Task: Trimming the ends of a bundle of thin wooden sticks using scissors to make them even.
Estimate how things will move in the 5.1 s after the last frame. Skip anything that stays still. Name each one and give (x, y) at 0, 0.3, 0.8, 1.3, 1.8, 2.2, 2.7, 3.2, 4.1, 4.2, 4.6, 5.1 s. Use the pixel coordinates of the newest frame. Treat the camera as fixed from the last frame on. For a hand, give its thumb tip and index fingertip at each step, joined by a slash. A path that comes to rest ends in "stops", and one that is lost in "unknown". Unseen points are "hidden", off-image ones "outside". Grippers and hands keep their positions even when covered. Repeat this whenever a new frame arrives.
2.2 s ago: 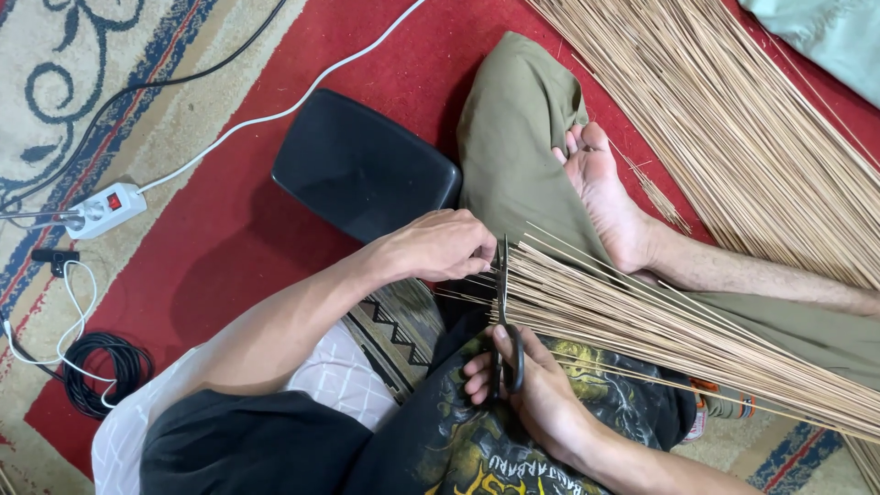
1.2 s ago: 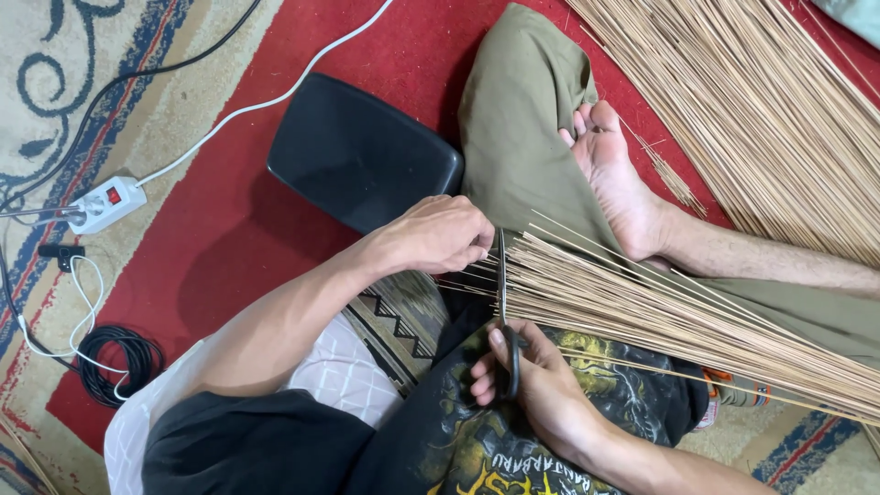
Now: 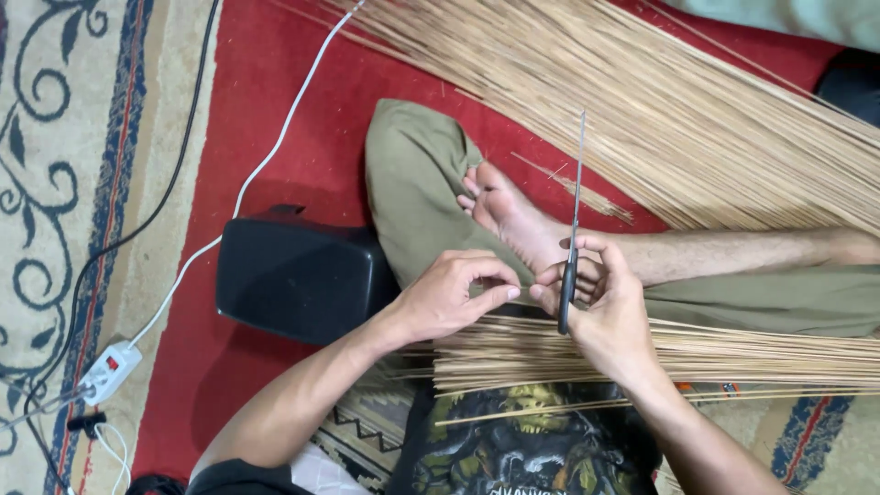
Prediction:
black-handled metal scissors: (572, 245) (601, 238) (612, 177) (603, 177) (602, 181) (606, 178) (630, 173) (625, 180) (665, 165) (664, 175) (559, 292) (474, 432)
left hand: (510, 293)/(515, 292) (556, 277)/(559, 277) (579, 209)/(580, 216) (558, 194)/(558, 183) (549, 184)/(547, 182) (567, 171)/(567, 169) (597, 198)/(595, 198) (589, 220)/(590, 203) (584, 225)/(593, 209) (559, 241)/(565, 226) (438, 317)/(433, 303) (406, 345)/(407, 331)
right hand: (530, 295)/(567, 240) (568, 286)/(594, 240) (604, 214)/(616, 187) (601, 212)/(610, 185) (600, 214)/(609, 189) (608, 212)/(615, 186) (620, 207)/(632, 184) (618, 217)/(631, 192) (643, 202)/(665, 175) (641, 208)/(660, 184) (551, 327)/(541, 307) (476, 448)/(456, 440)

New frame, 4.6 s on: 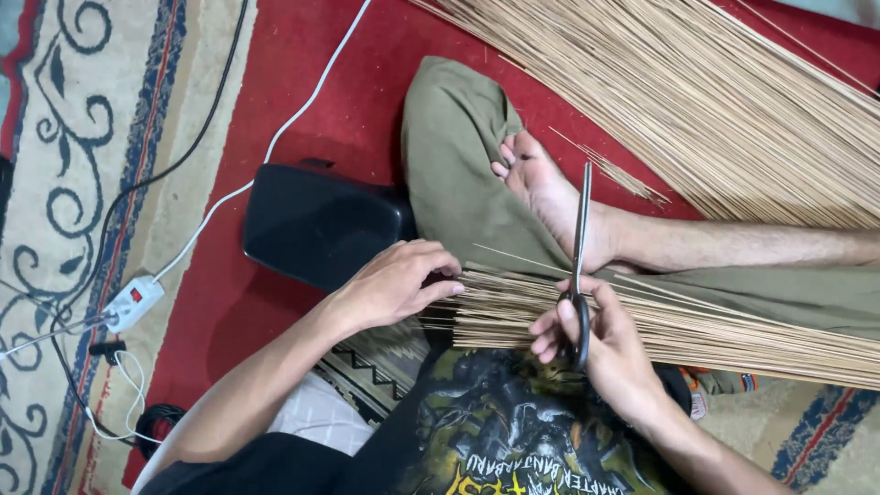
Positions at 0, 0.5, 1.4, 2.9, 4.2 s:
black-handled metal scissors: (577, 275) (482, 397) (457, 409) (436, 366) (439, 363)
left hand: (458, 287)/(453, 273) (423, 311)/(425, 298) (417, 301)/(423, 301) (410, 299)/(415, 302) (409, 293)/(417, 296)
right hand: (567, 307)/(558, 288) (483, 412)/(463, 403) (458, 424)/(446, 418) (427, 380)/(423, 378) (433, 381)/(428, 377)

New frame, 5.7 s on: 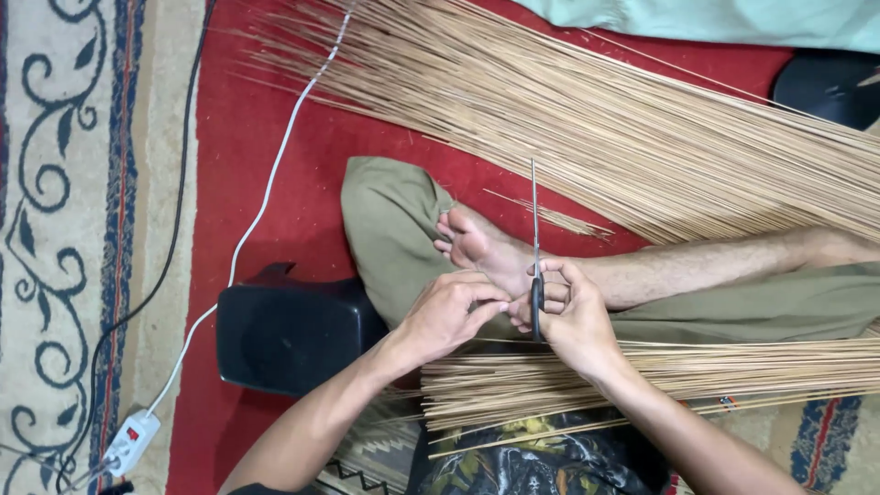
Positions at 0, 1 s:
black-handled metal scissors: (536, 264) (581, 218)
left hand: (502, 307)/(510, 307) (557, 241)/(559, 243)
right hand: (513, 311)/(531, 270) (582, 253)/(589, 222)

